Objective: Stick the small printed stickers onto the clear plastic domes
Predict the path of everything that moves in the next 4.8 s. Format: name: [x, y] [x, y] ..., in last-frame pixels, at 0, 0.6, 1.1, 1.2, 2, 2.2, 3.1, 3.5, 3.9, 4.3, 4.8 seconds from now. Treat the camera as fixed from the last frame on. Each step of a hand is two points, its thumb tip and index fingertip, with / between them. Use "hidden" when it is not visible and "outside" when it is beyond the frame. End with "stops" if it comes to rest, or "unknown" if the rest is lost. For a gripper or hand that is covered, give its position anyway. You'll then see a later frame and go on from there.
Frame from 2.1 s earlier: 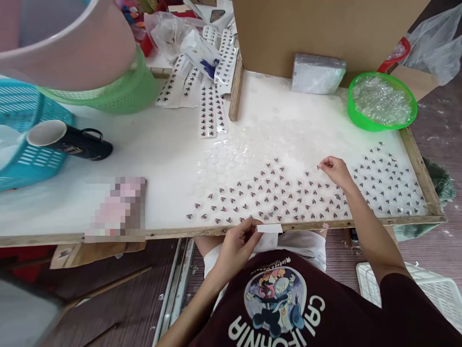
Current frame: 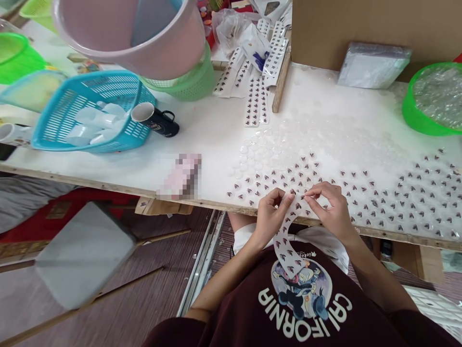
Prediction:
white sticker backing strip: [284, 241] [301, 227] [299, 228] [299, 228] [297, 228] [299, 228] [303, 223] [298, 226] [307, 224] stops
left hand: [294, 194]/[286, 206] [307, 204]/[302, 214] [308, 207]/[302, 216] [307, 207]/[301, 216] [306, 207]/[299, 216] [307, 207]/[300, 217] [308, 196]/[301, 207] [308, 196]/[303, 204] [312, 199]/[304, 210] [311, 206]/[305, 215] [310, 205]/[305, 214]
right hand: [307, 198]/[307, 200] [339, 183]/[351, 170] [393, 162]/[411, 155] [388, 162]/[406, 155] [403, 159]/[404, 159] [404, 155]/[402, 158] [319, 202]/[320, 193] [317, 200]/[318, 199] [320, 195]/[324, 183] [409, 153]/[433, 147] [405, 155]/[423, 146]

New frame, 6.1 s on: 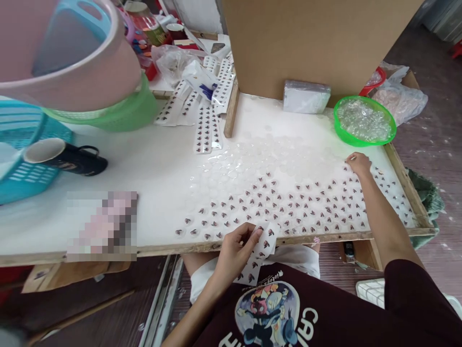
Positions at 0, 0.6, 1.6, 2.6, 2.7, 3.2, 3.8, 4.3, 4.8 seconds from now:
left hand: [262, 229]/[257, 241] [252, 226]/[247, 241] [256, 228]/[257, 234] [255, 231]/[256, 238] [255, 231]/[256, 238] [255, 232]/[255, 239] [255, 232]/[256, 239] [254, 222]/[254, 229] [251, 224]/[251, 232]
right hand: [350, 157]/[352, 158] [259, 224]/[266, 230] [258, 219]/[265, 203] [322, 176]/[328, 165] [324, 176]/[328, 165] [333, 168]/[335, 169] [327, 171]/[327, 172] [281, 206]/[282, 199] [260, 224]/[262, 222]

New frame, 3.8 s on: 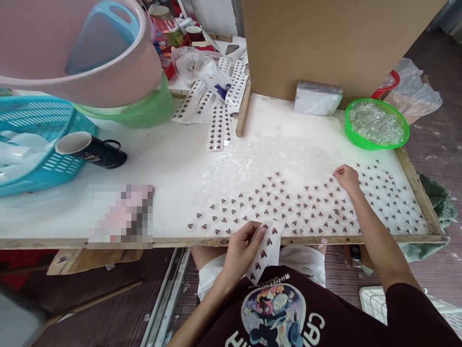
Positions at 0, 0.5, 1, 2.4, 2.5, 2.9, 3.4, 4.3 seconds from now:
left hand: [265, 230]/[265, 236] [264, 220]/[264, 227] [261, 221]/[260, 229] [270, 230]/[266, 240] [270, 230]/[265, 240] [267, 230]/[263, 240] [265, 228]/[260, 238] [260, 223]/[260, 232]
right hand: [334, 173]/[335, 173] [290, 205]/[291, 198] [270, 222]/[271, 221] [320, 176]/[326, 168] [321, 177]/[326, 168] [316, 170]/[316, 173] [315, 176]/[315, 174] [272, 222]/[273, 224]

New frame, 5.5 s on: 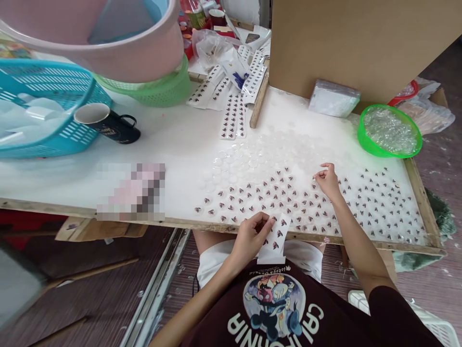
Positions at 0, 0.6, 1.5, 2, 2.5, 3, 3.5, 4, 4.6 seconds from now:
left hand: [275, 220]/[270, 229] [269, 218]/[265, 228] [274, 219]/[269, 228] [273, 219]/[269, 227] [276, 219]/[272, 228] [275, 219]/[270, 227] [272, 213]/[268, 222] [269, 214]/[269, 214] [273, 214]/[266, 224]
right hand: [314, 176]/[321, 167] [331, 173]/[336, 164] [331, 184]/[334, 174] [330, 181]/[333, 171] [343, 169]/[344, 173] [334, 172]/[337, 170] [306, 191]/[304, 192] [277, 213]/[278, 221] [277, 208]/[280, 194]

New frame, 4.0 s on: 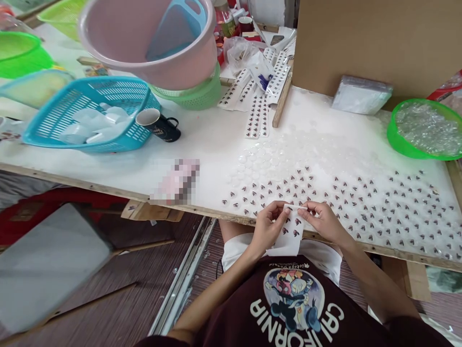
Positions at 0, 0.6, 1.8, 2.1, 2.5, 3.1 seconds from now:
white sticker backing strip: [288, 233] [289, 231] [302, 235] stops
left hand: [290, 209]/[289, 210] [293, 210]/[286, 219] [303, 219]/[294, 229] [302, 216]/[294, 227] stops
right hand: [298, 210]/[298, 217] [298, 205]/[301, 191] [376, 170]/[389, 164] [375, 173]/[384, 164] [383, 170]/[388, 165] [379, 170]/[380, 171]

